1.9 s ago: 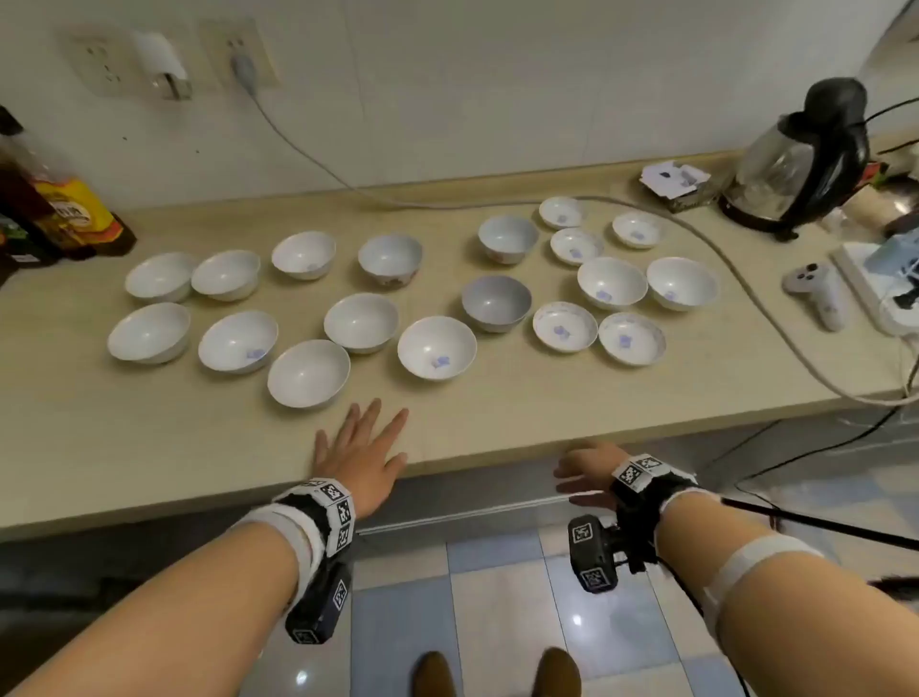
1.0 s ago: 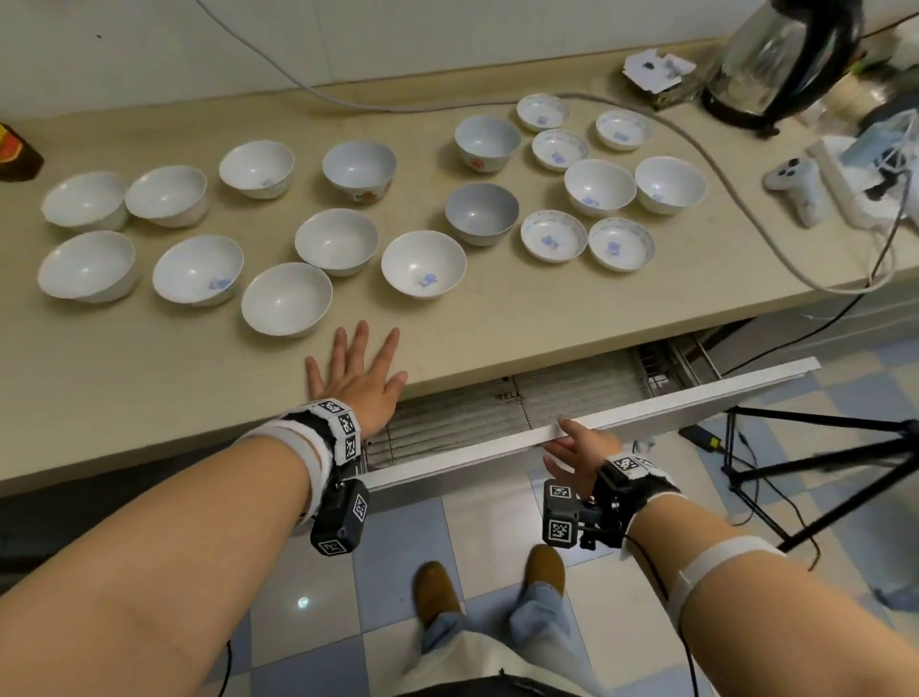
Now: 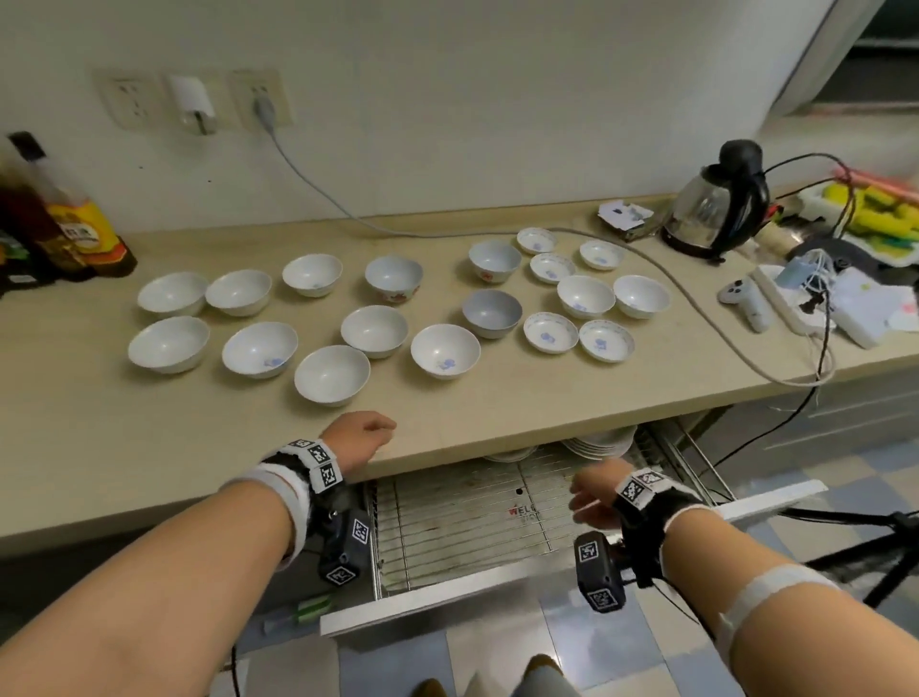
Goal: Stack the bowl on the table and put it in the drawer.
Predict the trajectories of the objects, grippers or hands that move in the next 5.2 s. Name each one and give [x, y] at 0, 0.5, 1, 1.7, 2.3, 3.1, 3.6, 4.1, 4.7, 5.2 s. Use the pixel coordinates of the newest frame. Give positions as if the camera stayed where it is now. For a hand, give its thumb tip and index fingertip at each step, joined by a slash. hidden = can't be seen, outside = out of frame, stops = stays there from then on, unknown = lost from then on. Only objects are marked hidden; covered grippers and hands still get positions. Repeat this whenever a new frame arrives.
wire rack drawer with white front: [538, 532] [538, 532] [538, 532] [538, 532] [538, 532] [538, 532] [538, 532] [538, 532] [543, 539] [504, 556]
white bowl with blue motif: [445, 351] [445, 351] [400, 302] [376, 329] [373, 312] [355, 347] [376, 392] [405, 477] [427, 540] [419, 591]
plain white bowl: [332, 375] [331, 374] [275, 333] [259, 348] [327, 355] [364, 380] [368, 438] [373, 510] hidden hidden
plain white bowl: [375, 331] [375, 331] [375, 331] [382, 346] [377, 328] [361, 370] [368, 431] [376, 503] hidden hidden
white bowl with blue motif: [260, 349] [260, 349] [264, 358] [270, 371] [340, 377] [365, 384] [368, 444] [371, 517] hidden hidden
left hand: [390, 435]/[395, 432] [332, 395]/[344, 404] [268, 362]/[260, 356] [240, 367]/[236, 350] [306, 371]/[303, 347] [338, 362]/[331, 350] [339, 398]/[343, 372] [337, 556]/[276, 608] [347, 604]/[357, 622] [346, 624]/[356, 637]
right hand: [576, 486]/[574, 493] [464, 362]/[469, 359] [434, 309]/[426, 292] [403, 324]/[395, 309] [402, 311]/[394, 295] [381, 330]/[371, 321] [385, 387]/[380, 382] [413, 476]/[394, 472] [450, 533]/[435, 534] [433, 574]/[420, 569]

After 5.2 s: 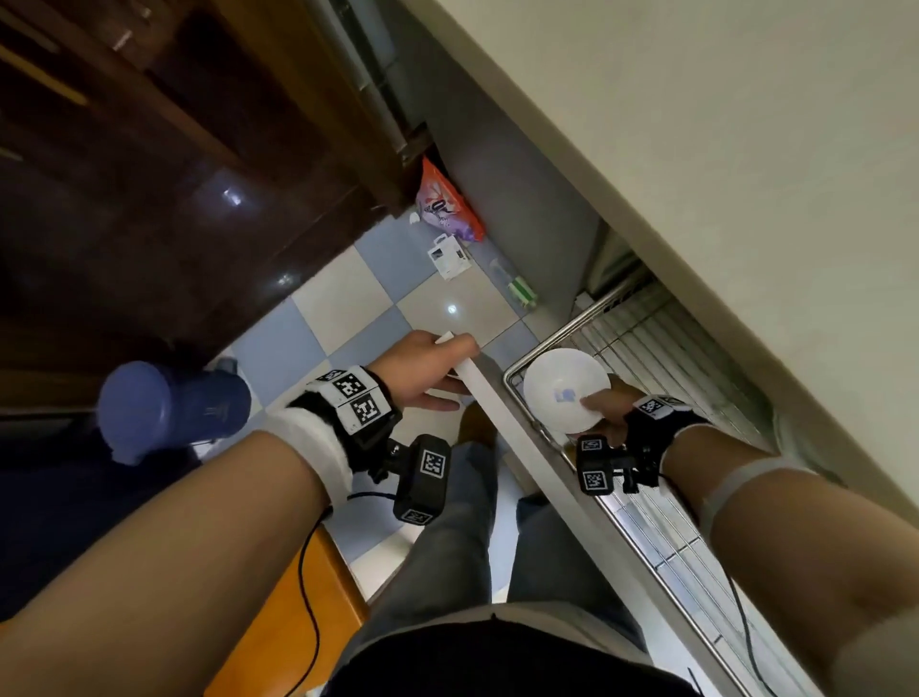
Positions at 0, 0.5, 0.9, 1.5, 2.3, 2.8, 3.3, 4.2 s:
wire rack drawer with white front: [639, 532] [605, 512] stops
left hand: [476, 347]/[476, 362] [490, 346]/[467, 359] [519, 96]/[518, 113] outside outside outside outside outside
right hand: [585, 406]/[585, 385] [616, 383]/[619, 382] [663, 225]/[641, 204] outside outside outside outside outside

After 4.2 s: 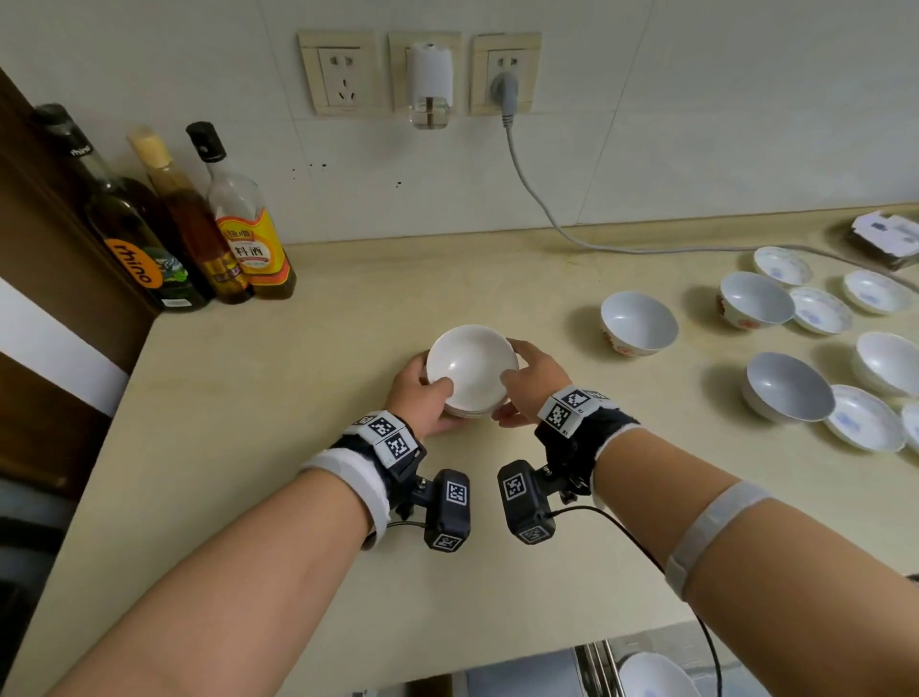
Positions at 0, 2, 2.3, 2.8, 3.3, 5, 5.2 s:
wire rack drawer with white front: [689, 665] [777, 695] outside [744, 629] stops
plain white bowl: [471, 366] [694, 670] [708, 678] [696, 656] stops
grey bowl: [788, 388] [788, 388] [788, 388] [788, 388] [788, 388] [643, 315] [638, 315]
pale blue bowl with red flowers: [639, 323] [639, 323] [639, 323] [639, 323] [639, 323] [647, 345] [642, 346]
pale blue bowl with red flowers: [755, 300] [755, 300] [755, 300] [755, 300] [755, 300] hidden [727, 327]
white bowl with blue motif: [890, 364] [890, 364] [890, 364] [890, 364] [890, 364] hidden [737, 297]
left hand: [448, 388]/[442, 357] outside outside outside [823, 562]/[818, 572] [637, 328]/[618, 322] [626, 338]/[611, 318]
right hand: [509, 379]/[502, 344] [726, 671]/[702, 654] [738, 673]/[709, 655] [764, 647]/[746, 635] outside unknown

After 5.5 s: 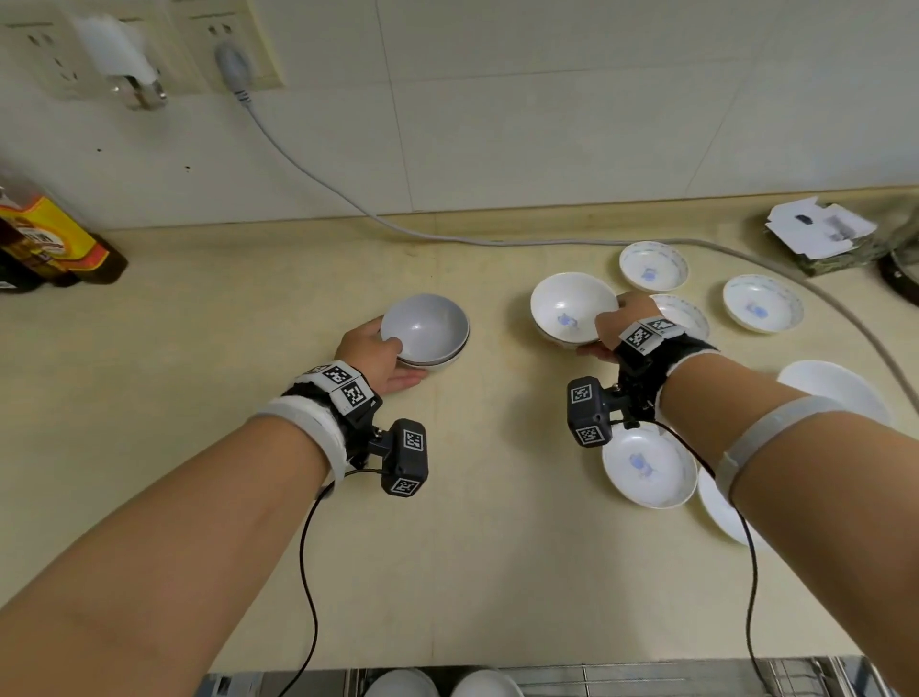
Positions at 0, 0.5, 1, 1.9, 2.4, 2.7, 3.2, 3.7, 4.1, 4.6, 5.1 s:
wire rack drawer with white front: [574, 681] [574, 681] [574, 681] [574, 681] [574, 681] [574, 681] [574, 681] [574, 681] [574, 681] [587, 695] outside
grey bowl: [425, 328] [486, 417] [512, 435] [553, 432] [549, 438] [543, 438] hidden hidden hidden hidden hidden
pale blue bowl with red flowers: [432, 364] [491, 436] [513, 444] [555, 440] [551, 447] [545, 445] hidden hidden hidden hidden hidden
pale blue bowl with red flowers: [570, 342] [505, 398] [510, 422] [523, 416] [535, 421] [537, 426] hidden hidden hidden hidden hidden
white bowl with blue motif: [573, 306] [506, 366] [511, 397] [568, 397] [561, 431] [553, 434] hidden hidden hidden hidden hidden
white bowl with blue motif: [836, 389] [836, 389] [836, 389] [728, 321] [542, 361] [532, 380] [495, 434] outside outside outside outside
left hand: [398, 355]/[398, 319] [461, 384]/[462, 370] [488, 420]/[487, 385] [530, 421]/[507, 393] [511, 371]/[509, 387] [526, 403]/[511, 377] [478, 485]/[471, 433] outside outside outside outside
right hand: [591, 326]/[599, 313] [560, 374]/[542, 343] [574, 391]/[570, 365] [811, 356]/[791, 322] [599, 370]/[578, 345] [576, 382]/[560, 358] [535, 445]/[528, 427] outside outside outside outside/[573, 682]

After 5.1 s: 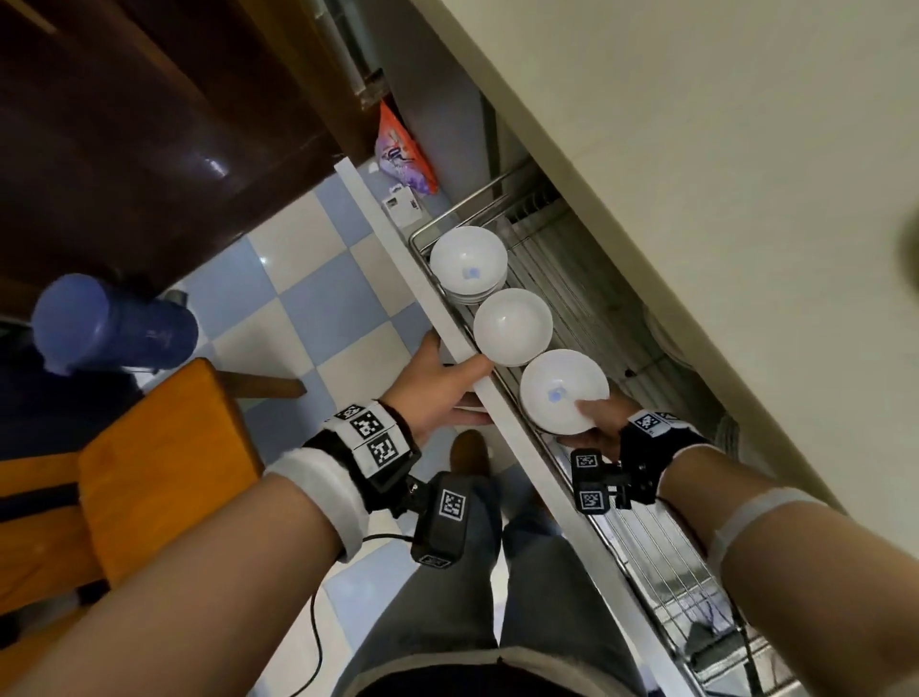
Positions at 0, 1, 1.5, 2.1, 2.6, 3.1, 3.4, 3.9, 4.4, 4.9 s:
wire rack drawer with white front: [546, 424] [583, 435] [583, 435] [583, 435] hidden hidden hidden hidden hidden hidden
left hand: [495, 361]/[476, 334] [508, 391]/[491, 425] outside outside outside outside outside outside outside outside
right hand: [574, 410]/[581, 391] [625, 408]/[603, 404] outside outside outside outside outside outside outside outside

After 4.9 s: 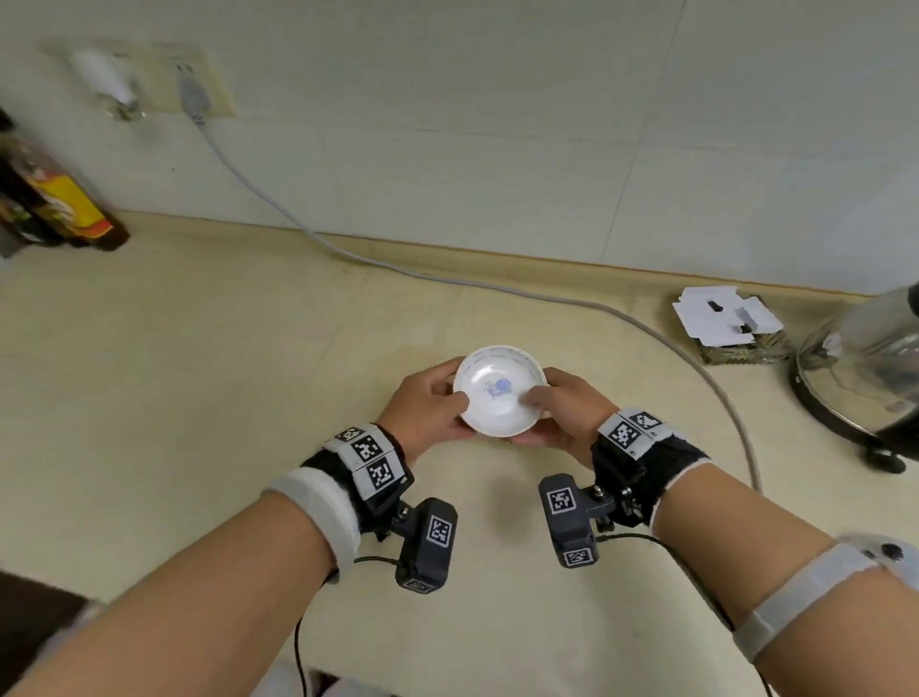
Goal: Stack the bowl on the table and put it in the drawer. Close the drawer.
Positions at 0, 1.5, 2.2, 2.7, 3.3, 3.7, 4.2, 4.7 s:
wire rack drawer with white front: hidden outside outside outside [428, 661] [433, 639] [439, 598] [434, 620]
small dish with blue motif: [500, 389] outside outside outside outside outside hidden hidden
left hand: [462, 407]/[481, 366] outside outside outside outside outside [240, 618]/[248, 641] [258, 596]/[266, 611]
right hand: [521, 401]/[513, 389] outside outside outside outside outside outside [511, 674]/[515, 686]

